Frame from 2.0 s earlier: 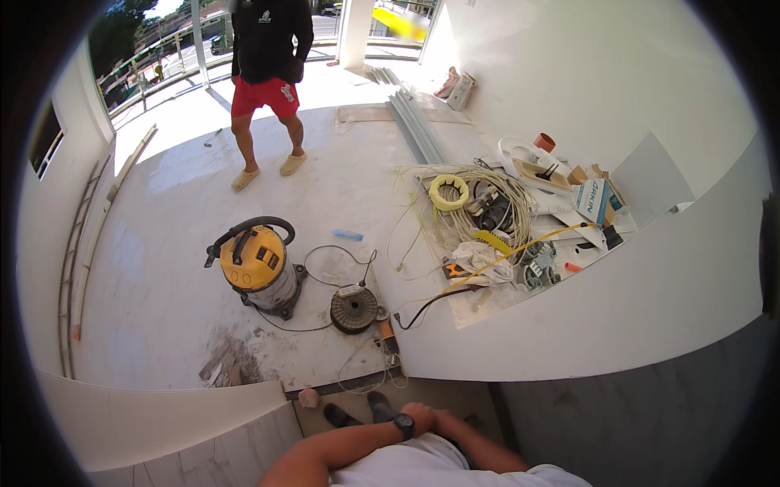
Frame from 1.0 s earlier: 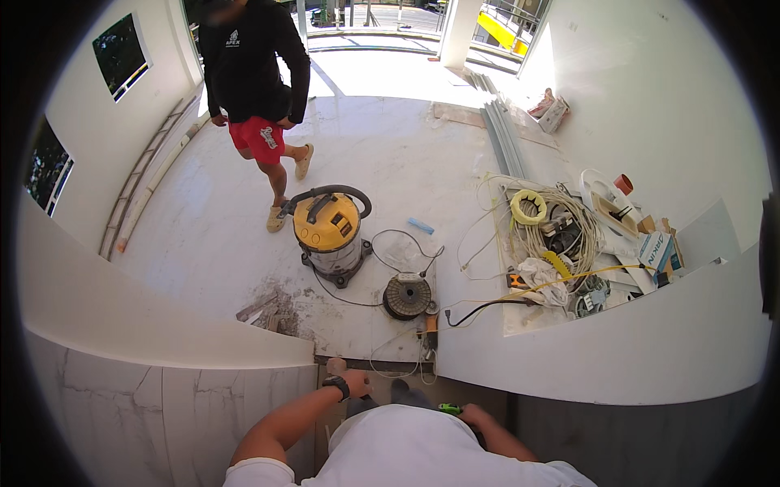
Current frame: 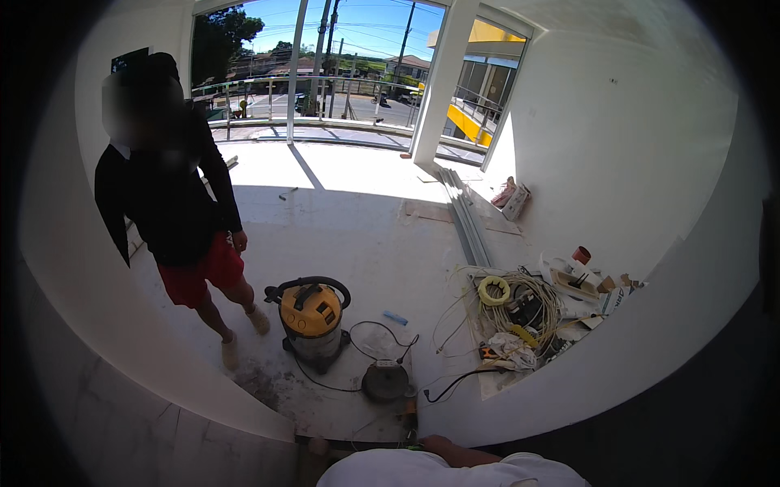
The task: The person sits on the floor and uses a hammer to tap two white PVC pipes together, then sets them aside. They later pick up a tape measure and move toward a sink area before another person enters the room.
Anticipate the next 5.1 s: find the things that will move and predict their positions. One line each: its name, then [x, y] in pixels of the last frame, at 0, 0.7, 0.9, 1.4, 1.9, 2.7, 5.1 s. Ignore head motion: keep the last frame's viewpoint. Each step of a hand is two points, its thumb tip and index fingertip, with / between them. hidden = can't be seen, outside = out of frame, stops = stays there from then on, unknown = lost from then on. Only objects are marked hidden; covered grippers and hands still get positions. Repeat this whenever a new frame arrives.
left hand: [313, 472]/[308, 473] [310, 475]/[304, 477] [310, 472]/[305, 475] [302, 476]/[302, 483] [312, 483]/outside outside [310, 256]/[316, 264]
right hand: [420, 449]/[420, 445] [435, 465]/[435, 461] [437, 468]/[436, 463] [431, 470]/[430, 465] [435, 470]/[434, 467] [443, 481]/[440, 477] outside

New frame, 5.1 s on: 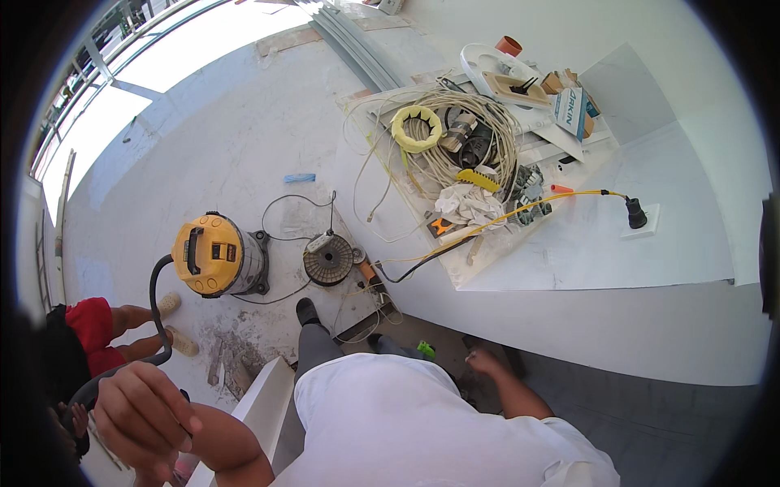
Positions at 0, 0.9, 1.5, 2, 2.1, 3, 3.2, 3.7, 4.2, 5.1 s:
crumpled white rag: [469, 205] [492, 192] [501, 92] [332, 255] [318, 266] [290, 287] [312, 293] [376, 255] [381, 185] hidden
left hand: outside/[164, 460] [244, 326]/[245, 332] [274, 239]/[287, 247] [330, 244]/[339, 245] [328, 253]/[334, 257] [280, 262]/[292, 266] [302, 275]/[313, 277] [370, 257]/[367, 274] [232, 222]/[238, 230] [174, 179]/[174, 191]
right hand: [465, 361]/[468, 359] [509, 172]/[507, 175] [532, 120]/[529, 122] [327, 260]/[338, 251] [317, 271]/[335, 248] [401, 240]/[411, 238] [370, 271]/[379, 267] [377, 276]/[377, 260] [381, 181]/[386, 197] [419, 44]/[441, 55]

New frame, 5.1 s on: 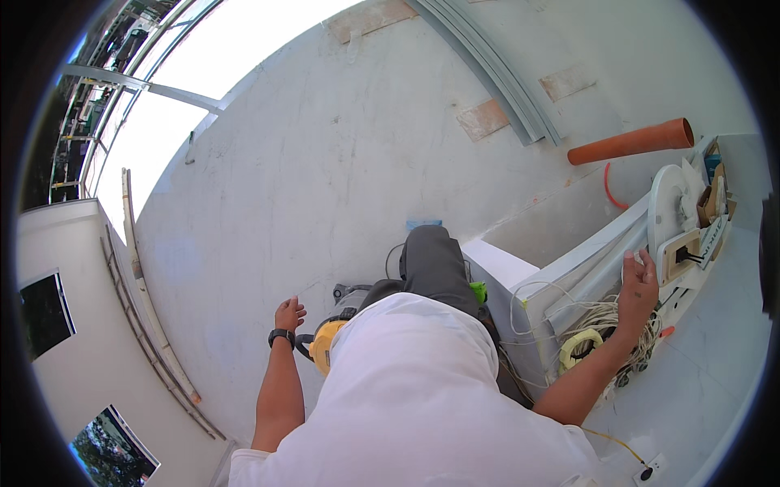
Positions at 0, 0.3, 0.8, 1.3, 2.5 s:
left hand: [294, 296]/[296, 299] [327, 333]/[326, 325] [305, 182]/[304, 191] [193, 51]/[197, 61] unknown
right hand: [629, 255]/[641, 252] [485, 255]/[493, 243] [483, 215]/[483, 228] [444, 91]/[452, 99] outside

